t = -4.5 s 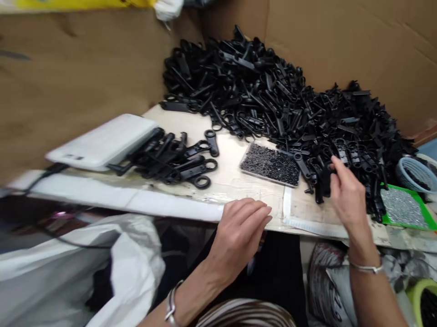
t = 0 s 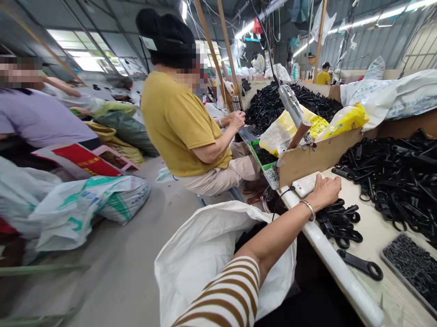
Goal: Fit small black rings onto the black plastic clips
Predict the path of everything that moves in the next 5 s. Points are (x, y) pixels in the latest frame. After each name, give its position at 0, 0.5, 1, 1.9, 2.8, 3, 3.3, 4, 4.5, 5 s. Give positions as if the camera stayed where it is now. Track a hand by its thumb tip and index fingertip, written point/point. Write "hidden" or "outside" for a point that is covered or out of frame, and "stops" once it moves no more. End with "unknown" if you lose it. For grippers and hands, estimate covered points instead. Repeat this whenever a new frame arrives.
left hand: (332, 189)/(335, 187) (363, 187)/(366, 183) outside outside outside outside outside outside outside outside

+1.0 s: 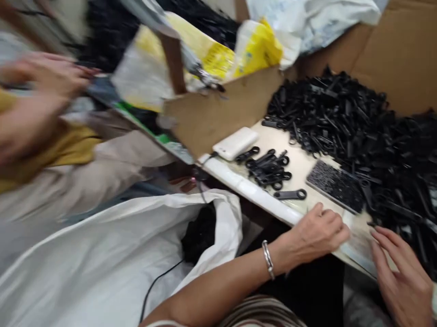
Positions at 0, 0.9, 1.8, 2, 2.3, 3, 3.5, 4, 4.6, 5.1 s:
left hand: (341, 234)/(341, 230) (325, 232)/(324, 230) (328, 231)/(322, 223) (329, 231)/(326, 221) (327, 232)/(323, 223) (328, 228)/(323, 224) (326, 229)/(323, 224) (325, 230)/(324, 224) (321, 203)/(319, 205) (330, 180)/(327, 189)
right hand: (376, 250)/(373, 238) (346, 230)/(337, 218) (357, 231)/(351, 225) (352, 231)/(345, 227) (355, 230)/(346, 225) (345, 234)/(343, 242) (347, 238)/(351, 249) (350, 240)/(354, 251) (353, 201)/(346, 202) (346, 197)/(342, 200)

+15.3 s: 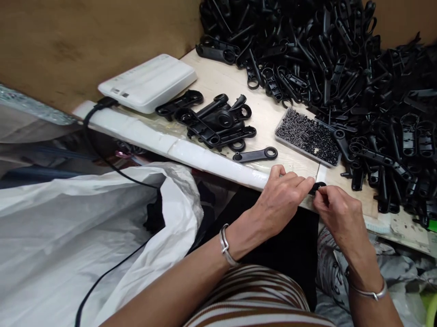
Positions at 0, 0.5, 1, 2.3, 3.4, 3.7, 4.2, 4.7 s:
black plastic clip: (316, 188) (316, 189) (313, 188) (323, 186) outside hidden hidden hidden
black plastic clip: (255, 155) (255, 155) (255, 155) (255, 155) (264, 153) (265, 152) (315, 176) (316, 184)
left hand: (303, 187)/(309, 189) (304, 188)/(308, 189) (301, 185)/(308, 188) (312, 199)/(323, 196) (259, 156)/(259, 155) (259, 153)/(259, 156) (332, 174)/(324, 183) (330, 175)/(324, 179)
right hand: (322, 193)/(318, 198) (323, 191)/(319, 200) (325, 192)/(317, 196) (324, 190)/(323, 184) outside outside (358, 179)/(352, 164) (338, 182)/(332, 172)

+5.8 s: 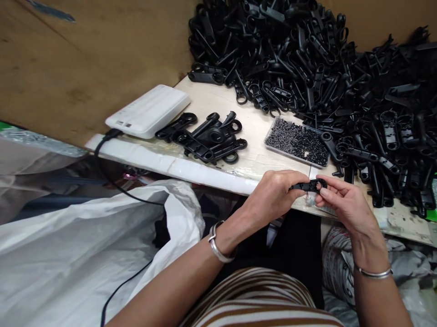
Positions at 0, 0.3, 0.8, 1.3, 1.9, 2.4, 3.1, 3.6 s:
black plastic clip: (308, 186) (308, 183) (298, 181) stops
small black ring: hidden hidden hidden hidden hidden hidden (315, 160) (306, 169)
left hand: (301, 189)/(311, 185) (296, 187)/(303, 187) (274, 138)/(276, 148) (275, 136)/(277, 148) (276, 144)/(277, 155) (273, 148)/(272, 156) (277, 143)/(282, 148) (305, 172)/(300, 164)
right hand: (320, 190)/(318, 177) (320, 186)/(320, 174) (310, 146)/(304, 149) (311, 145)/(308, 151) (314, 158)/(310, 161) (318, 158)/(314, 162) (316, 161)/(315, 157) (312, 175)/(311, 167)

